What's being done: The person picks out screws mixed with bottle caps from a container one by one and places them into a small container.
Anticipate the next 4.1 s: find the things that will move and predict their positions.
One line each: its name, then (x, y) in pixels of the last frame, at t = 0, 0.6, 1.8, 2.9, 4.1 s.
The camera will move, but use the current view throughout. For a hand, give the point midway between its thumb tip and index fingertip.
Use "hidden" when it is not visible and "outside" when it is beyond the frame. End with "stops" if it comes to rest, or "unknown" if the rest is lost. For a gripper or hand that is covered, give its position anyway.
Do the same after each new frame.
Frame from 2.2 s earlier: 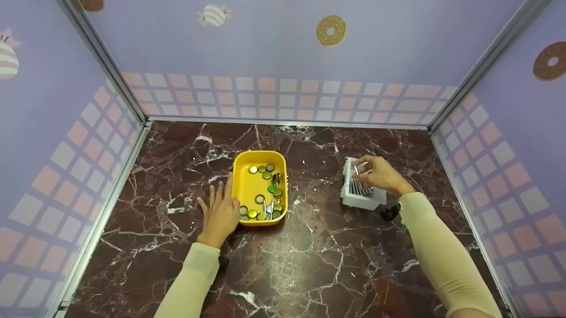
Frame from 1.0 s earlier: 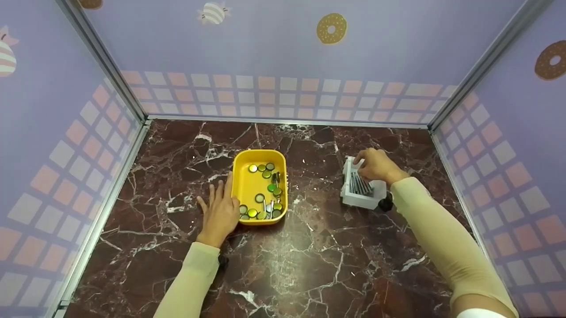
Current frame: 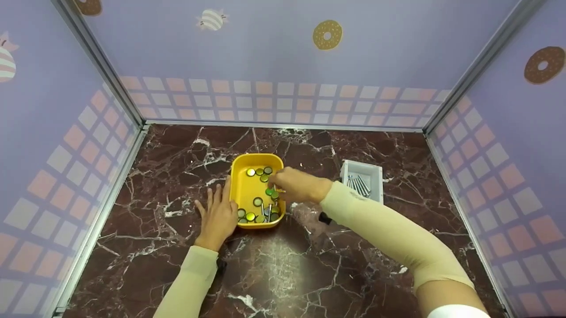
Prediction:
long silver screw: (270, 212) hidden (258, 197) (261, 193) (287, 184)
right hand: (272, 188) (261, 209) (256, 193) (257, 191) (282, 183)

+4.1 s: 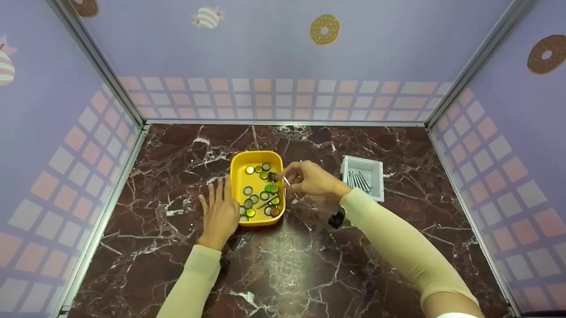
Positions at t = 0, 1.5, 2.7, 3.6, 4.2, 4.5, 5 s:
long silver screw: (287, 181) (350, 170) (356, 172) (355, 173) hidden hidden hidden
right hand: (281, 180) (345, 166) (350, 168) (353, 170) (354, 168) (346, 165) (302, 176)

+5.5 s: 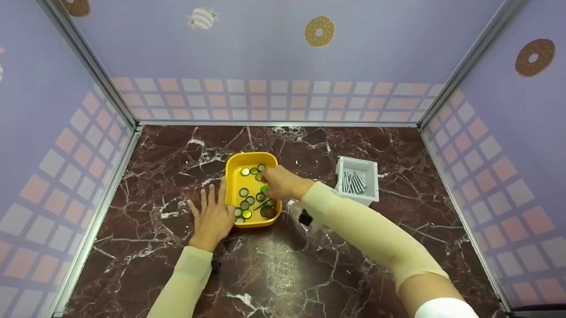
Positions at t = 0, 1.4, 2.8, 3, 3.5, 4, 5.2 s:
long silver screw: hidden hidden (258, 180) (260, 180) (277, 175) (295, 175) (337, 172)
right hand: (262, 185) (253, 193) (253, 182) (255, 181) (270, 176) (289, 173) (331, 168)

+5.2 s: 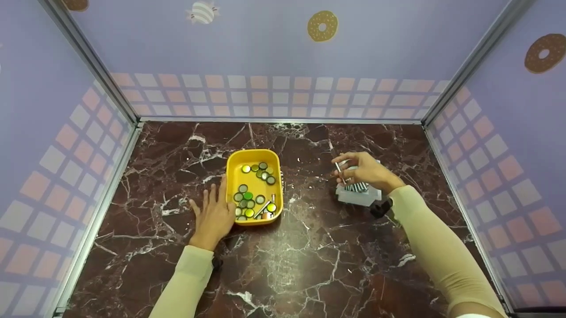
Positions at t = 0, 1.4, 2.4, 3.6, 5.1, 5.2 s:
long silver screw: (339, 170) (354, 172) hidden hidden hidden hidden
right hand: (333, 166) (349, 169) (348, 159) (276, 186) (259, 207) (261, 206)

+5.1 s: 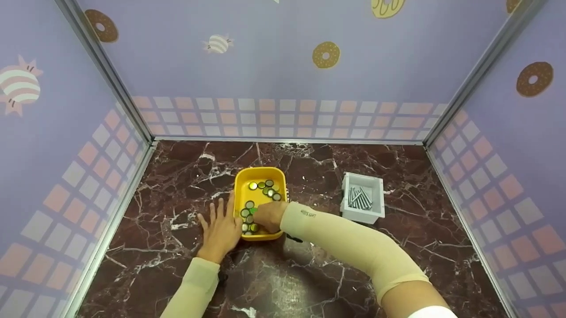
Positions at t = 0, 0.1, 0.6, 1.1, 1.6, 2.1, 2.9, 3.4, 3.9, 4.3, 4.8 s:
long silver screw: hidden hidden hidden hidden hidden hidden (268, 204) (276, 203) (292, 200) (311, 198) (332, 191)
right hand: (265, 223) (267, 222) (269, 222) (272, 225) (272, 224) (265, 221) (263, 207) (271, 203) (285, 198) (304, 195) (327, 188)

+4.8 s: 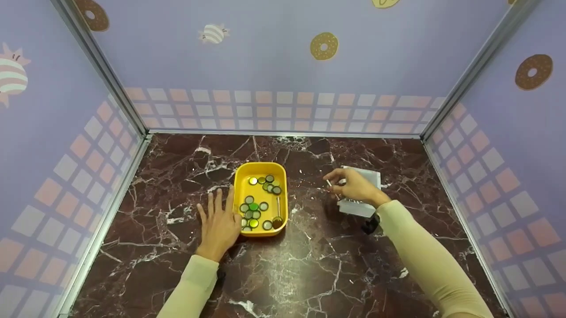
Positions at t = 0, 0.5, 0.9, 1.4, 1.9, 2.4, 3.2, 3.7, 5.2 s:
long silver screw: (330, 185) (346, 183) (352, 183) (355, 184) (354, 184) (352, 185) hidden hidden hidden
right hand: (324, 182) (340, 179) (347, 179) (349, 180) (350, 179) (351, 177) (346, 172) (333, 172) (291, 187)

